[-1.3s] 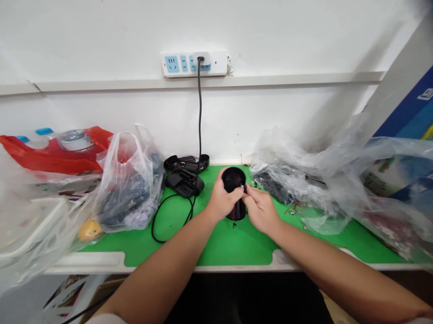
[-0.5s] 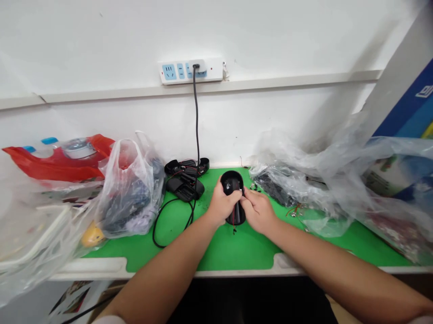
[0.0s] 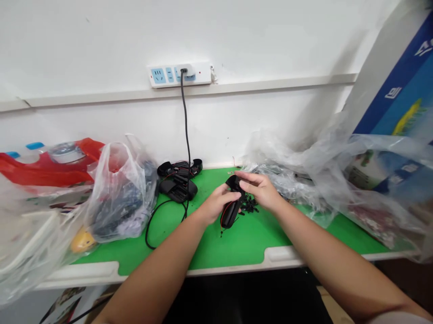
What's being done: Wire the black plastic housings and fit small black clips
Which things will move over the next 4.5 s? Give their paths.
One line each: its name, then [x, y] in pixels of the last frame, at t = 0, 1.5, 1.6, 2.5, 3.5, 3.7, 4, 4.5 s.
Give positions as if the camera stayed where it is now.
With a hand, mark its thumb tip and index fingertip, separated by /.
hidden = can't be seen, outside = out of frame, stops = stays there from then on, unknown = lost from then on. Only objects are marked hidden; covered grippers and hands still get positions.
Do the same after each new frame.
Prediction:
black plastic housing with wires: [231, 202] outside hidden hidden hidden hidden hidden hidden
black plastic housing with wires: [185, 186] [185, 186] [188, 191] [230, 180] [225, 196] [222, 192] [215, 189] [214, 192]
left hand: [240, 195]/[240, 187] outside unknown
right hand: [240, 185]/[234, 174] [187, 205]/[187, 199] [184, 202]/[188, 200] [243, 184]/[238, 182] [245, 184]/[240, 184] [249, 171]/[244, 170] [243, 200]/[239, 201] [238, 209]/[239, 209]

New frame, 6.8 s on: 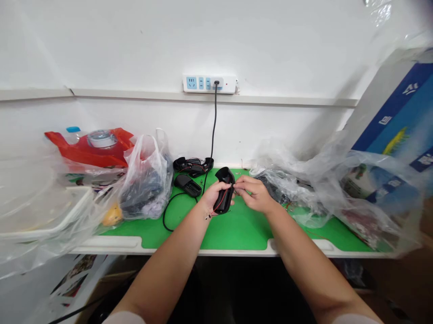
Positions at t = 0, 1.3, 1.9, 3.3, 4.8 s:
right hand: [238, 191]/[231, 190] [239, 184]/[238, 182] [239, 183]/[239, 184] [240, 183]/[239, 182] [234, 187]/[232, 194]

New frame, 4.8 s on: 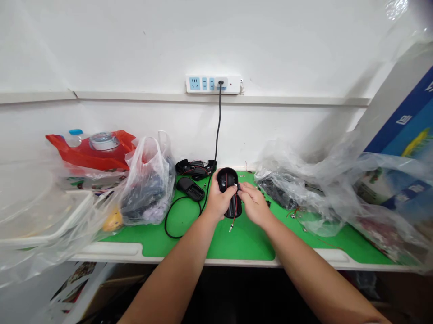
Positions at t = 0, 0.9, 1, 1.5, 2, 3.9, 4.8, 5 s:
black plastic housing with wires: [230, 193] [230, 193] [236, 197] [237, 196] [238, 183] hidden hidden hidden
black plastic housing with wires: [191, 189] [191, 189] [191, 189] [191, 189] [191, 189] [260, 176] [237, 180] [238, 184]
left hand: [236, 187]/[225, 171] [236, 187]/[231, 179] [242, 190]/[238, 182] [247, 192]/[242, 182] [249, 191]/[246, 184] [221, 301]/[224, 301] [242, 178]/[242, 176] [241, 181]/[242, 180]
right hand: [239, 191]/[237, 198] [240, 184]/[234, 181] [245, 180]/[239, 171] [246, 182]/[241, 170] [246, 181]/[241, 174] [270, 183]/[254, 178] [258, 187]/[256, 192] [258, 208]/[257, 209]

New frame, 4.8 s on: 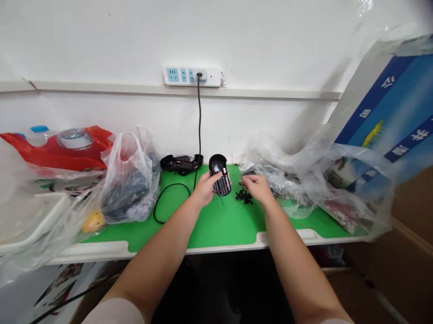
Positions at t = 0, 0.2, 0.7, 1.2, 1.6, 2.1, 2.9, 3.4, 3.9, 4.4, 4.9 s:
black plastic housing with wires: [220, 175] [221, 179] [221, 178] [218, 179] [218, 179] [220, 182] [219, 182] [220, 182] [220, 183] [221, 184] [221, 186]
left hand: [224, 172]/[225, 170] [224, 175]/[225, 173] [223, 183]/[223, 172] [225, 174]/[223, 171] [224, 175]/[221, 173] [226, 177]/[220, 174] [226, 177]/[220, 171] [228, 179]/[223, 173] stops
right hand: [241, 180]/[240, 185] [241, 199]/[240, 200] [236, 195]/[236, 198] [236, 175]/[235, 173] [237, 172]/[235, 170] [236, 176]/[235, 173] [234, 179]/[234, 176] [233, 180]/[232, 179] [230, 180]/[228, 182] [229, 186]/[226, 193] [228, 188]/[223, 193]

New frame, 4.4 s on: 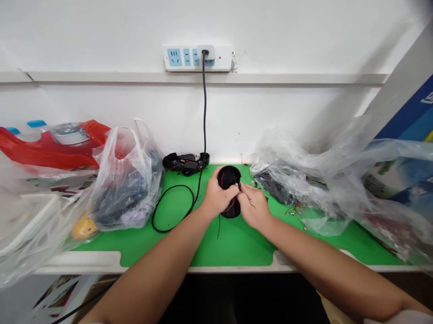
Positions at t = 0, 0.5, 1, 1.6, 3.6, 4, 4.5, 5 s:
black plastic housing with wires: [230, 191] [230, 194] [240, 203] [243, 186] hidden hidden hidden hidden
black plastic housing with wires: [181, 164] [181, 164] [181, 164] [181, 164] [239, 178] [231, 185] stops
left hand: [237, 185]/[233, 172] [237, 187]/[232, 175] [252, 195]/[245, 182] [253, 194]/[253, 180] unknown
right hand: [239, 191]/[236, 200] [238, 194]/[231, 200] [250, 180]/[240, 166] [242, 181]/[241, 170] [233, 194]/[251, 175] [230, 209]/[236, 183] [230, 183]/[228, 189] [242, 171]/[240, 181]

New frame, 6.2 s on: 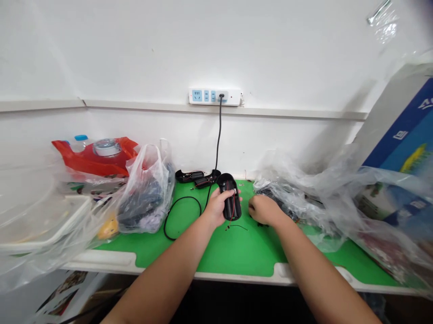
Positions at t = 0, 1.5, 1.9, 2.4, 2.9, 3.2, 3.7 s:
left hand: [235, 191]/[234, 187] [240, 196]/[233, 182] [241, 196]/[234, 182] [241, 195]/[234, 189] [241, 197]/[234, 183] [240, 197]/[233, 184] [238, 196]/[232, 189]
right hand: [252, 209]/[254, 212] [244, 197]/[245, 195] [246, 195]/[243, 191] [245, 197]/[242, 198] [244, 198]/[242, 202] [242, 199]/[241, 206] [241, 204]/[237, 209]

